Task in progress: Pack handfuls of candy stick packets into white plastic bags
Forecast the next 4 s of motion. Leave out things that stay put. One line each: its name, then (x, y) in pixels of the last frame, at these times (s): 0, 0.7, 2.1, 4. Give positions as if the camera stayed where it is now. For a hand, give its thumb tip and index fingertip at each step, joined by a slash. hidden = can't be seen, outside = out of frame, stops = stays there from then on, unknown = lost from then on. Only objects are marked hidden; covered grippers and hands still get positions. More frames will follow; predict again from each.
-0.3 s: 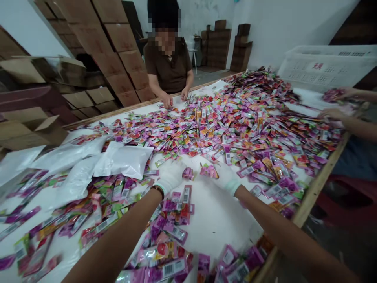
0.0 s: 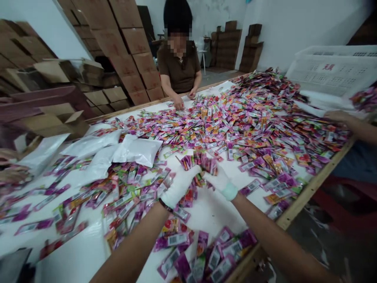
handful of colorful candy stick packets: (199, 165) outside (189, 238) (176, 194)
white plastic bag: (74, 255) outside (139, 249) hidden
left hand: (196, 169)/(196, 168) outside (172, 236)/(180, 230) unknown
right hand: (200, 175)/(203, 167) outside (200, 248)/(189, 227) (184, 190)/(182, 189)

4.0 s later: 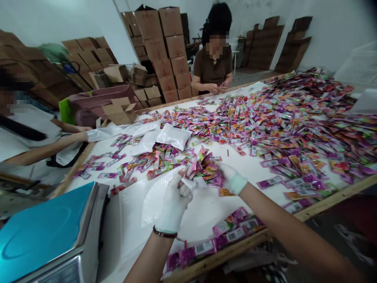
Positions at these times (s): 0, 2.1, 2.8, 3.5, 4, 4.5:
white plastic bag: hidden (177, 193) (179, 181) (181, 182) (177, 197) (131, 140)

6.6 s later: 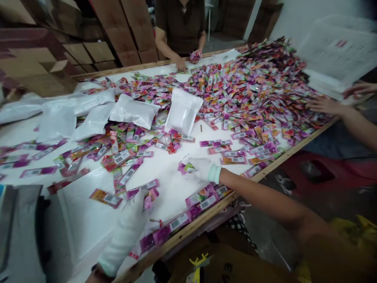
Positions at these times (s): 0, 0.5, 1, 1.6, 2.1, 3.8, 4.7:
handful of colorful candy stick packets: (186, 167) (237, 153) (217, 149) (188, 145) (209, 152) (151, 158) (186, 165)
small bunch of purple candy packets: (150, 198) (162, 190) (219, 178) (169, 145) hidden (137, 163) (169, 160)
left hand: (145, 203)/(148, 195) (165, 192)/(163, 188) (211, 177)/(218, 172) (162, 149)/(167, 140) unknown
right hand: (189, 172)/(187, 166) (234, 159)/(234, 154) (215, 151)/(216, 146) (187, 153)/(189, 147) (209, 158)/(205, 152) (159, 160)/(153, 156) (189, 168)/(184, 162)

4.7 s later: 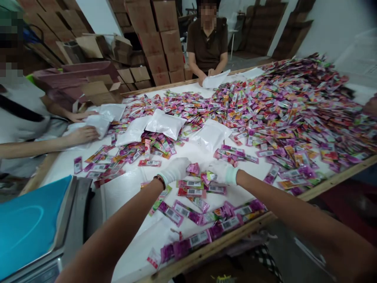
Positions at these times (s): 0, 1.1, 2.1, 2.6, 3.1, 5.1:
white plastic bag: (124, 197) (124, 197) (124, 197) (124, 197) (124, 197) (163, 181)
handful of colorful candy stick packets: (209, 177) (188, 190) (211, 188) (182, 181) (191, 186) hidden
small bunch of purple candy packets: (193, 169) (165, 184) (196, 198) hidden hidden hidden
left hand: (190, 172)/(189, 169) (166, 190)/(162, 185) (197, 205)/(197, 198) (185, 184)/(187, 172) (175, 185)/(170, 173) (186, 191)/(190, 188)
right hand: (211, 180)/(207, 173) (190, 195)/(190, 186) (211, 193)/(206, 188) (173, 196)/(169, 180) (189, 188)/(185, 188) (195, 195)/(192, 191)

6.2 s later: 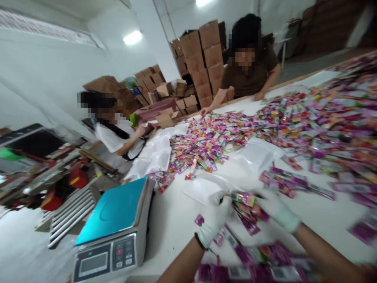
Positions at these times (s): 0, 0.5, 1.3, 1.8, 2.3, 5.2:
white plastic bag: (207, 191) (208, 183) (228, 166) (233, 197) (219, 184) hidden
handful of colorful candy stick packets: (247, 208) (241, 178) hidden hidden hidden hidden
left hand: (230, 200)/(233, 205) (219, 174)/(216, 186) (209, 147)/(203, 158) (224, 180)/(225, 173) (231, 186)/(235, 179) unknown
right hand: (249, 197)/(249, 198) (256, 175)/(253, 175) (250, 144)/(256, 150) (267, 215)/(259, 215) (231, 215)/(232, 209) unknown

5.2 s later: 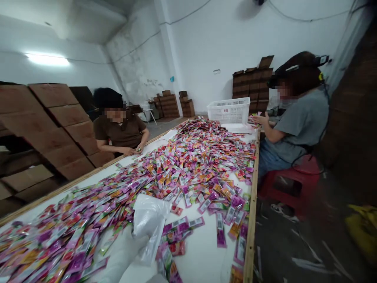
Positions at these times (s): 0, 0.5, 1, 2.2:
large clump of candy stick packets: hidden hidden (183, 214) (152, 185)

